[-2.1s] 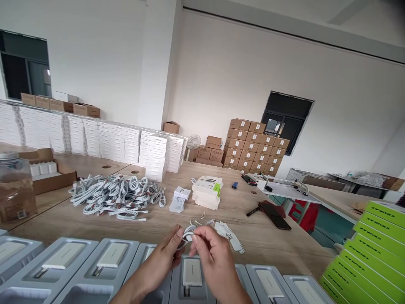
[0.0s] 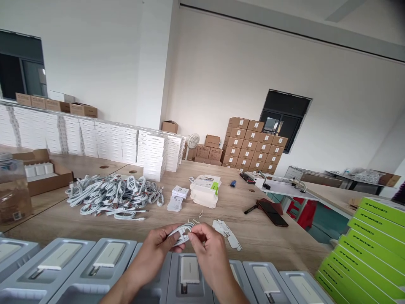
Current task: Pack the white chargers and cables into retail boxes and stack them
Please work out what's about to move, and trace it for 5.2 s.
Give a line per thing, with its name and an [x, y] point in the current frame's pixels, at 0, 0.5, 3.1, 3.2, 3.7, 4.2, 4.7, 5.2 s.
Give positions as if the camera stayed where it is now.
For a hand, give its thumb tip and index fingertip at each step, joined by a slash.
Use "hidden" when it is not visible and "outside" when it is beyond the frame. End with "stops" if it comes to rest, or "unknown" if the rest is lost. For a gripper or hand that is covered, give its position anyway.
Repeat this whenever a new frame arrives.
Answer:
coiled white cable: [182, 234] [138, 226] [27, 290] stops
coiled white cable: hidden hidden [179, 219] [182, 225] [190, 234] [193, 239] [192, 237] [189, 243]
left hand: [182, 232]/[191, 231] [128, 233]/[139, 223] [180, 212]/[179, 223] [181, 218]/[179, 228] [190, 244]/[188, 242] [193, 249]/[194, 247] [183, 244]/[190, 241] [192, 234]/[193, 242]
right hand: [190, 232]/[190, 235] [207, 237]/[207, 233] [188, 277]/[183, 296] [197, 263]/[188, 265] [207, 232]/[205, 239] [203, 237]/[204, 244] [202, 239]/[206, 216] [204, 240]/[198, 240]

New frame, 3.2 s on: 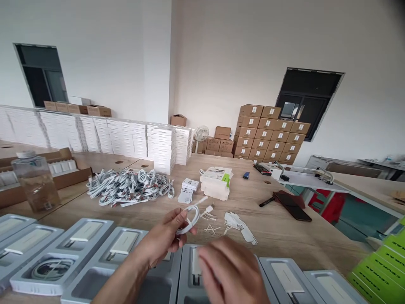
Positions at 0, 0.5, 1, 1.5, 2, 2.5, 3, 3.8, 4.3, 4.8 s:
coiled white cable: [189, 218] [195, 228] [199, 232] [199, 231] [196, 236] [199, 231] [201, 229] [196, 230] [188, 226] [98, 294]
left hand: [188, 211]/[187, 221] [198, 237]/[196, 235] [201, 242]/[202, 240] [191, 237]/[198, 234] [199, 227]/[202, 236] [194, 230]/[204, 227] [201, 230]/[205, 240] [201, 225]/[202, 235] [184, 225]/[190, 230] outside/[105, 280]
right hand: [205, 258]/[195, 259] [217, 226]/[214, 232] [212, 231]/[213, 238] [211, 233]/[215, 209] [213, 234]/[207, 233] [217, 229]/[215, 235] [212, 224]/[209, 231] [206, 230]/[208, 236] [213, 235]/[216, 220] [210, 251]/[202, 246]

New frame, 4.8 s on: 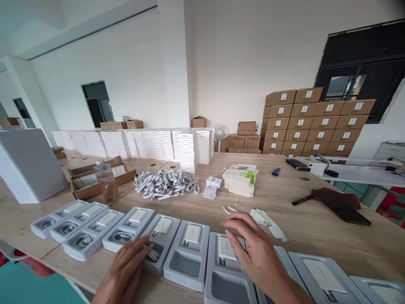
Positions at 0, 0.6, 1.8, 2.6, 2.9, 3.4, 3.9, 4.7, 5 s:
coiled white cable: [153, 252] [156, 244] hidden [153, 242] stops
coiled white cable: hidden hidden [228, 218] [233, 211] [232, 212] [230, 215] [233, 214] [228, 214] [231, 215]
left hand: [143, 264]/[156, 245] [155, 259]/[162, 250] [223, 196]/[220, 200] [225, 209]/[217, 223] [224, 209]/[222, 220] [226, 207]/[230, 219] [227, 210]/[227, 213] [226, 211]/[232, 210] [229, 214]/[238, 213]
right hand: [232, 232]/[225, 228] [225, 240]/[218, 242] [230, 227]/[230, 214] [251, 211]/[246, 202] [247, 216]/[245, 220] [237, 213]/[236, 218] [239, 219]/[244, 230] [245, 214]/[243, 218] [244, 213]/[241, 220]

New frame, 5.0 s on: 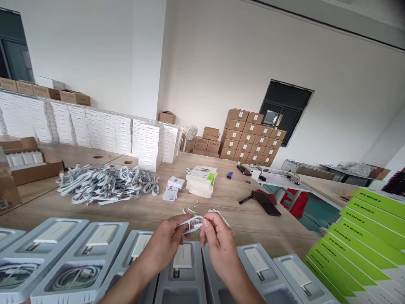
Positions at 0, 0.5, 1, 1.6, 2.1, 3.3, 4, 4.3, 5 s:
coiled white cable: [193, 224] [190, 225] [163, 226] [140, 294] [143, 290] stops
coiled white cable: hidden hidden hidden hidden hidden [146, 174] [202, 219] [195, 221] [193, 225]
left hand: [190, 222]/[199, 220] [191, 221]/[199, 219] [163, 230]/[171, 219] outside/[141, 299] [124, 203]/[126, 199] [156, 175]/[153, 173] [195, 217]/[197, 231] [192, 215]/[191, 231] [194, 215]/[195, 230]
right hand: [205, 220]/[202, 228] [201, 221]/[201, 214] [198, 233]/[197, 215] [199, 235]/[194, 217] [198, 235]/[191, 220] [194, 238]/[189, 221] [202, 219]/[199, 224] [210, 219]/[207, 210] [203, 221]/[200, 227]

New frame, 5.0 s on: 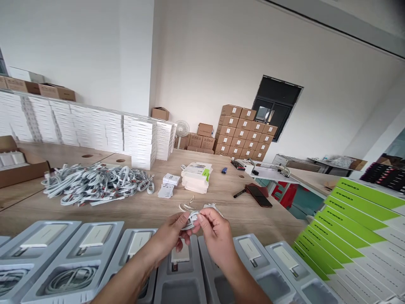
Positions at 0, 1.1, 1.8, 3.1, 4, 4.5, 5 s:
coiled white cable: [190, 220] [187, 216] [188, 216] outside [180, 298] stops
left hand: [191, 211]/[193, 225] [189, 213]/[194, 215] [190, 212]/[196, 220] outside [127, 191]/[124, 194] [197, 199]/[192, 202] [195, 217]/[201, 223]
right hand: [200, 216]/[197, 221] [205, 215]/[200, 217] [198, 214]/[195, 219] [207, 217]/[202, 215] [206, 217]/[202, 219] [200, 217]/[197, 208] [206, 210]/[206, 214]

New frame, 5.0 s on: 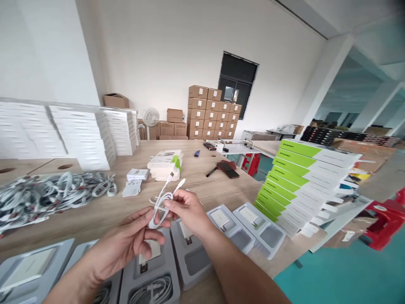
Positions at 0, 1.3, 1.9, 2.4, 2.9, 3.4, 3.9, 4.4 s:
coiled white cable: [161, 208] [151, 214] [151, 209] [151, 213] [153, 212] [155, 215] [190, 247] [195, 262]
left hand: [152, 212]/[162, 215] [148, 205]/[153, 219] [151, 212]/[152, 201] [145, 212]/[149, 218] [149, 211]/[155, 219] [151, 213]/[160, 214] [158, 226]/[162, 212] [168, 269]/[184, 268]
right hand: [165, 202]/[167, 205] [162, 204]/[163, 211] [166, 206]/[161, 200] [167, 206]/[167, 213] [162, 205]/[162, 209] [162, 210]/[159, 204] [196, 239]/[191, 240] [212, 257]/[202, 259]

